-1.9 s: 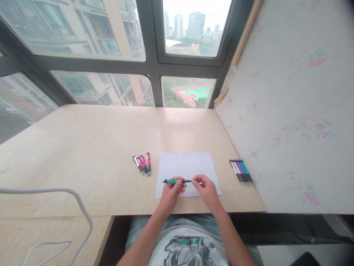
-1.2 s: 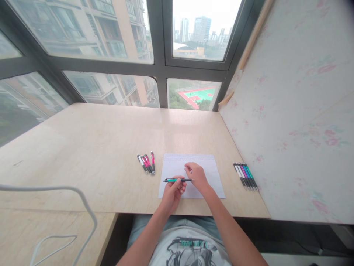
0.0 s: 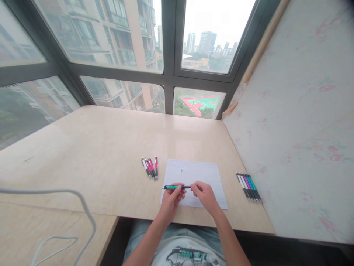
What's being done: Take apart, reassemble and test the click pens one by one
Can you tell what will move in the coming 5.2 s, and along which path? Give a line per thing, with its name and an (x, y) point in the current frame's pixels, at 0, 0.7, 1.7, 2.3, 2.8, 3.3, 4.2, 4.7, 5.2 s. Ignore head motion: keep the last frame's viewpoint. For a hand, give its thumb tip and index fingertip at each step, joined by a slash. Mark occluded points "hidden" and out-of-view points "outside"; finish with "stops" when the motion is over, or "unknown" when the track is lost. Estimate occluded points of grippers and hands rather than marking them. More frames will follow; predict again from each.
black rubber pen grip sleeve: (187, 187) (187, 185) (185, 171) stops
black pen lower barrel tube: hidden (182, 185) (183, 185) (185, 188) (187, 188) (185, 186) (186, 187) (188, 185) (195, 180)
right hand: (192, 184)/(191, 192) (189, 186)/(188, 187) (190, 175)/(184, 173) (187, 183)/(188, 195) (186, 189)/(186, 190) (190, 185)/(189, 190) (190, 183)/(190, 194) (192, 187)/(190, 187) (199, 182)/(198, 183)

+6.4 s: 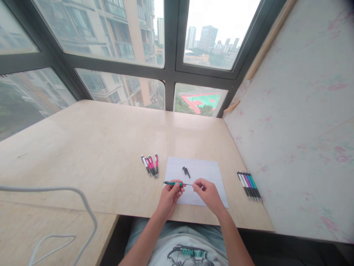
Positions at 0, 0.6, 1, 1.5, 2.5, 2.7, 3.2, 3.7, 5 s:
teal click pen upper barrel: (173, 184) (172, 183) (172, 183) (174, 184) (173, 183) (175, 183) (179, 184) (177, 185) (190, 183)
thin pen ink refill: (188, 185) (188, 183) (187, 184) (191, 189) (197, 175) stops
tiny metal pen spring: (193, 185) (197, 178) (192, 172) stops
left hand: (180, 183)/(181, 183) (179, 183)/(180, 181) (179, 182)/(180, 181) (181, 183)/(183, 183) (179, 183)/(181, 183) (183, 184)/(184, 184) (187, 186)/(187, 186) (186, 185)/(186, 185) (192, 191)/(191, 187)
right hand: (194, 185)/(193, 189) (199, 178)/(199, 181) (193, 171)/(192, 173) (197, 192)/(197, 196) (193, 183)/(192, 188) (190, 184)/(187, 187) (189, 187)/(188, 188) (191, 186)/(190, 187) (195, 191)/(193, 189)

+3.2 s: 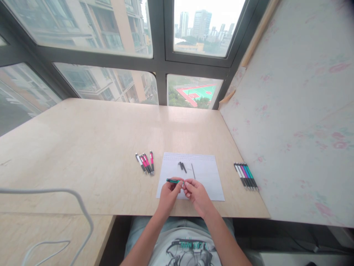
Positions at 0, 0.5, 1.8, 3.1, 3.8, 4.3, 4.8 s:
teal click pen upper barrel: (174, 181) (173, 181) (186, 179) (204, 171) stops
left hand: (183, 182)/(183, 182) (182, 182)/(182, 181) (188, 187)/(187, 183) (186, 199)/(187, 203) stops
right hand: (185, 183)/(184, 184) (187, 182)/(186, 183) (191, 186)/(189, 184) (197, 195)/(197, 203) stops

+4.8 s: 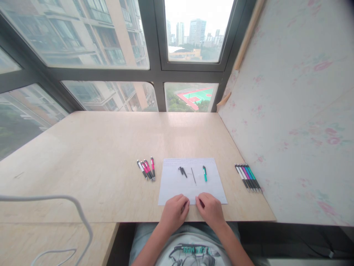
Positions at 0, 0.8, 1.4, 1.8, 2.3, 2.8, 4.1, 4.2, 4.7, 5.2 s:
teal click pen upper barrel: (205, 174) (204, 172) (182, 181) (178, 183) (176, 182) (176, 183) (177, 184) (176, 184) (172, 182) (171, 183)
left hand: (188, 203)/(188, 208) (186, 193)/(188, 197) (187, 185)/(188, 189) (182, 184)/(183, 183) (178, 183)/(179, 182) (179, 184)/(180, 183) (181, 186)/(182, 184) (180, 186)/(181, 183) (174, 182)/(175, 180) (173, 184)/(174, 183)
right hand: (198, 198)/(200, 205) (207, 179)/(208, 181) (190, 186)/(190, 186) (195, 181)/(193, 181) (202, 176)/(199, 175) (196, 178)/(195, 177) (187, 186)/(186, 189) (189, 185)/(188, 187) (196, 183)/(195, 176) (200, 181)/(197, 179)

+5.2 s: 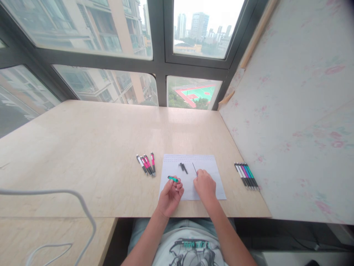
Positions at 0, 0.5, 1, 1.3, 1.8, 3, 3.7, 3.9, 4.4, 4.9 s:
thin pen ink refill: (195, 170) (194, 183) (194, 181) (194, 182) (190, 183) (189, 181) stops
left hand: (174, 180)/(176, 179) (177, 179)/(178, 178) (178, 180)/(179, 178) stops
right hand: (200, 178)/(197, 176) (205, 185)/(200, 185) (204, 184)/(199, 185) (204, 185)/(198, 185) (195, 185)/(192, 186) (193, 181)/(192, 183) stops

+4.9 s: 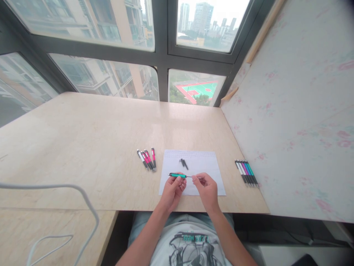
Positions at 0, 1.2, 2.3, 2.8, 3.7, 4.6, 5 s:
black pen lower barrel tube: (186, 164) (186, 164) (186, 164) (186, 164) (209, 176) (205, 180) (195, 179)
tiny metal pen spring: hidden (191, 166) (198, 176) hidden hidden hidden hidden
right hand: (194, 177)/(194, 180) (193, 170)/(190, 170) (199, 178)/(199, 177) (192, 174)/(190, 172) (214, 178)/(212, 177) (212, 181)/(209, 180) (202, 180)/(199, 179)

